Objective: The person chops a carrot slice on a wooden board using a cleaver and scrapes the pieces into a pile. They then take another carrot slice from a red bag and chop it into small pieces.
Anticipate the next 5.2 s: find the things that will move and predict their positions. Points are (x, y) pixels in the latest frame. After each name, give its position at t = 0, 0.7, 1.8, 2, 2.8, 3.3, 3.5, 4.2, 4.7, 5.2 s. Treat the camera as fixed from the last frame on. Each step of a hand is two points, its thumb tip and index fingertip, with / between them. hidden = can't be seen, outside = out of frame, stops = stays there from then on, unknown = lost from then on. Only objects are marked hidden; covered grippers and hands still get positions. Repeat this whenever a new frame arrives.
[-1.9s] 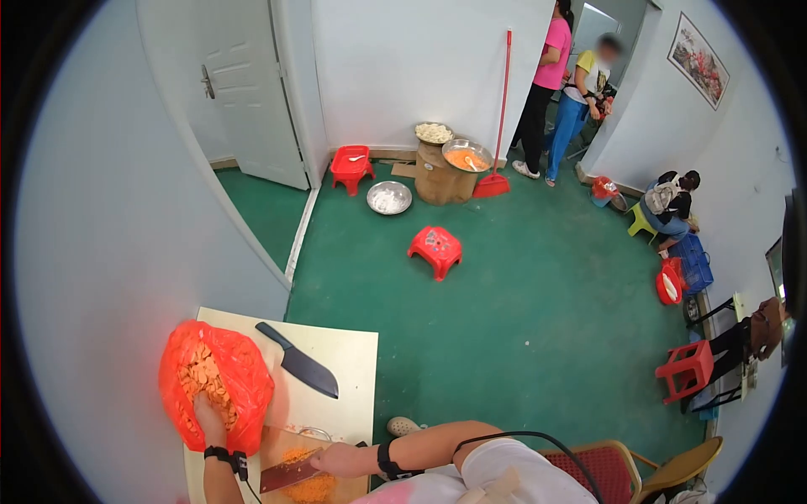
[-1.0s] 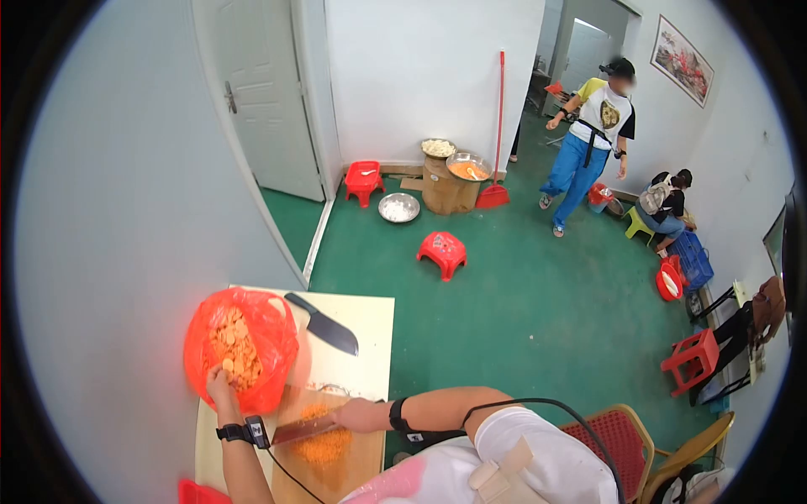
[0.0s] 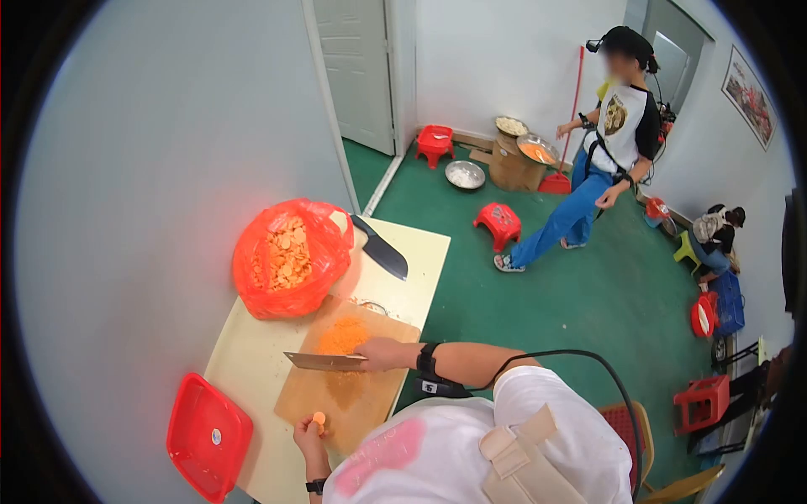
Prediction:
steel cleaver: (328, 363) (326, 379) (328, 360) (328, 361) (327, 362) (327, 361) (326, 366) (324, 378) stops
left hand: (314, 422)/(313, 417) (314, 430)/(316, 425) (324, 426)/(320, 422) (323, 426)/(319, 422) (331, 389)/(330, 390) (315, 406)/(311, 401) (333, 395)/(330, 391) (344, 391)/(340, 382) stops
right hand: (365, 365)/(365, 362) (362, 379)/(358, 373) (363, 370)/(368, 361) (364, 370)/(368, 362) (366, 368)/(367, 359) (365, 367)/(367, 358) (364, 371)/(365, 362) (367, 380)/(367, 373) stops

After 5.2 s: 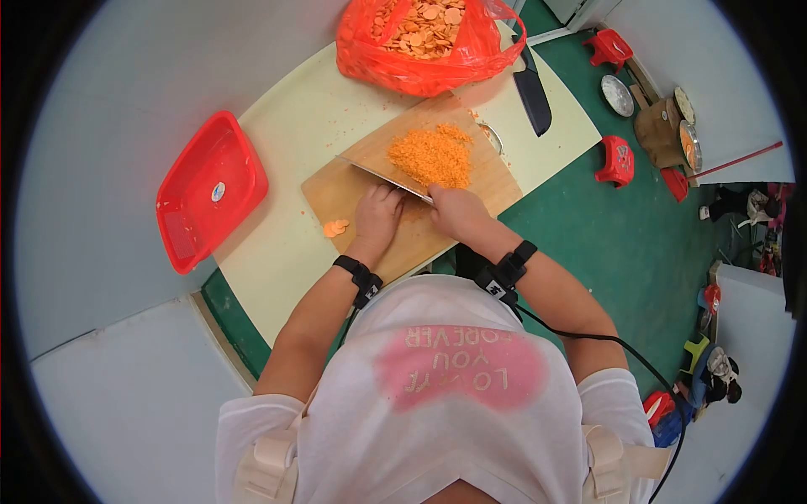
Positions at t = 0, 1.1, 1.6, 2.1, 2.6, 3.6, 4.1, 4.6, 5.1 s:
steel cleaver: (392, 179) (381, 190) (373, 183) (370, 182) (376, 183) (372, 186) stops
left hand: (400, 203)/(403, 193) (405, 215)/(403, 200) (403, 214)/(403, 198) (406, 214)/(403, 200) (405, 214)/(404, 200) (404, 217)/(402, 203) stops
right hand: (437, 211)/(437, 202) (434, 221)/(433, 216) (425, 212)/(426, 206) (423, 211)/(423, 207) stops

